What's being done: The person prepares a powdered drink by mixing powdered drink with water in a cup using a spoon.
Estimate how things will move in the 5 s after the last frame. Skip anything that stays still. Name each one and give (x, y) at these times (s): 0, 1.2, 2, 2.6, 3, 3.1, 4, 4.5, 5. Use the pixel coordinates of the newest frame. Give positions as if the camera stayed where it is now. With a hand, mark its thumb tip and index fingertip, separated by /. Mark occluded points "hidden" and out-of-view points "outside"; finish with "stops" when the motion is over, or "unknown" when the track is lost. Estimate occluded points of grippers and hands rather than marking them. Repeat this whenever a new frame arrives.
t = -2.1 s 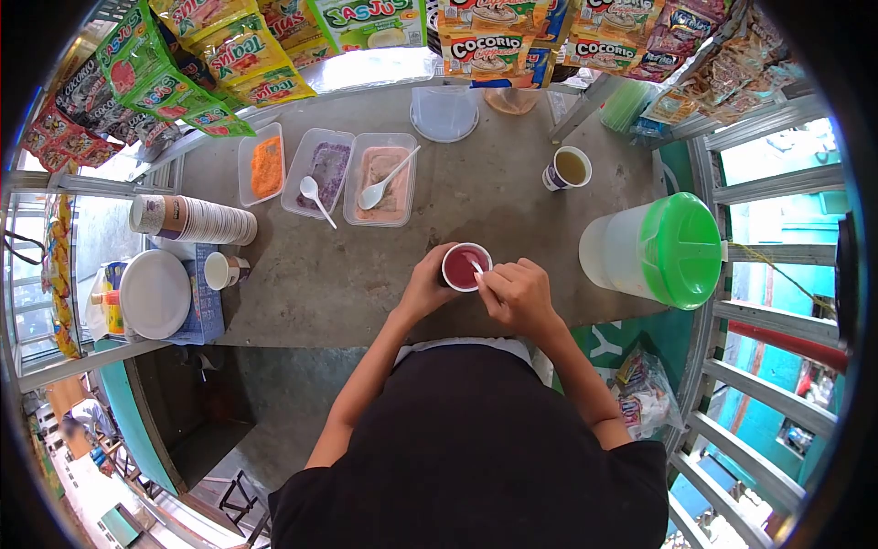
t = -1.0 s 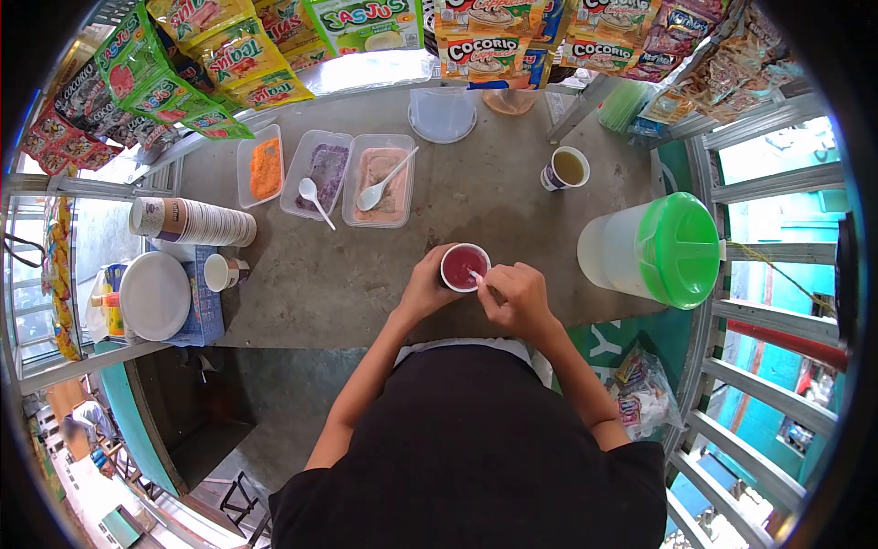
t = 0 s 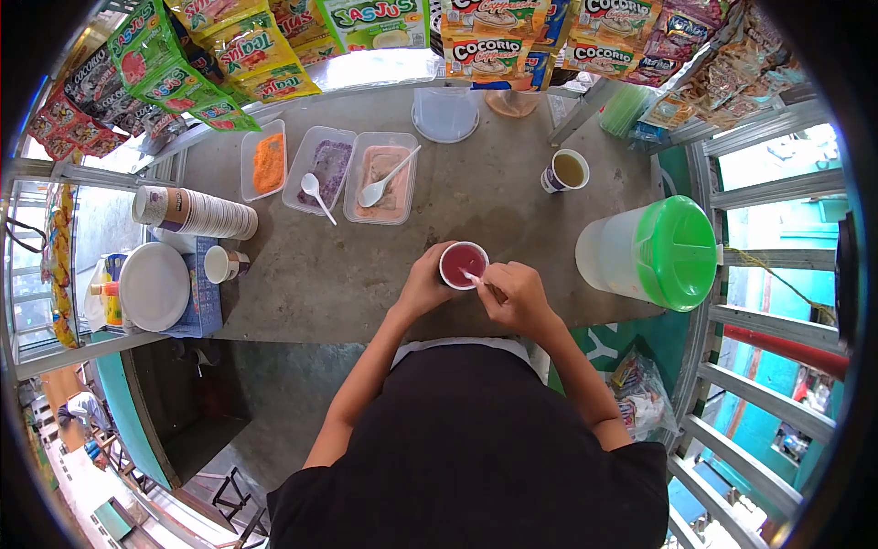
white plastic spoon: (473, 279) (469, 275) (475, 278) (476, 271) (473, 278) (474, 275) (471, 281) (492, 278) (522, 272)
right hand: (477, 282)/(486, 287) (474, 280)/(484, 290) (480, 281)/(489, 290) (481, 275)/(490, 283) (479, 285)/(487, 292) (481, 284)/(488, 290) (476, 291)/(485, 295) (516, 299)/(523, 304) (566, 270)/(571, 292)

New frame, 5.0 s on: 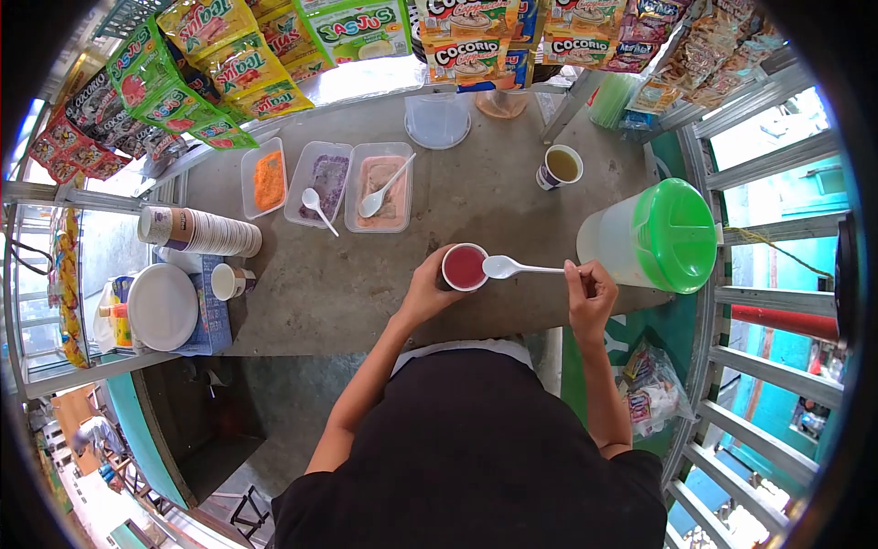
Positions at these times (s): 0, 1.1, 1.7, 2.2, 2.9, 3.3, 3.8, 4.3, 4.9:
paper cup of red drink: (464, 268) (469, 242) (502, 161) (514, 159) (520, 168) stops
white plastic spoon: (523, 268) (533, 247) (547, 235) (545, 224) (544, 222) (541, 219) (489, 225) (248, 267) (197, 280)
left hand: (473, 289)/(461, 247) (477, 262)/(464, 224) (513, 183)/(497, 145) (525, 179)/(513, 144) (528, 189)/(519, 151) (529, 193)/(519, 151) (439, 245)/(431, 226) (408, 274)/(402, 272) (306, 306)/(309, 306)
right hand: (566, 262)/(574, 284) (565, 258)/(564, 272) (575, 251)/(574, 262) (573, 240)/(572, 251) (570, 238)/(569, 249) (568, 236)/(568, 246) (536, 225)/(533, 239) (288, 230)/(296, 245) (194, 265)/(209, 250)

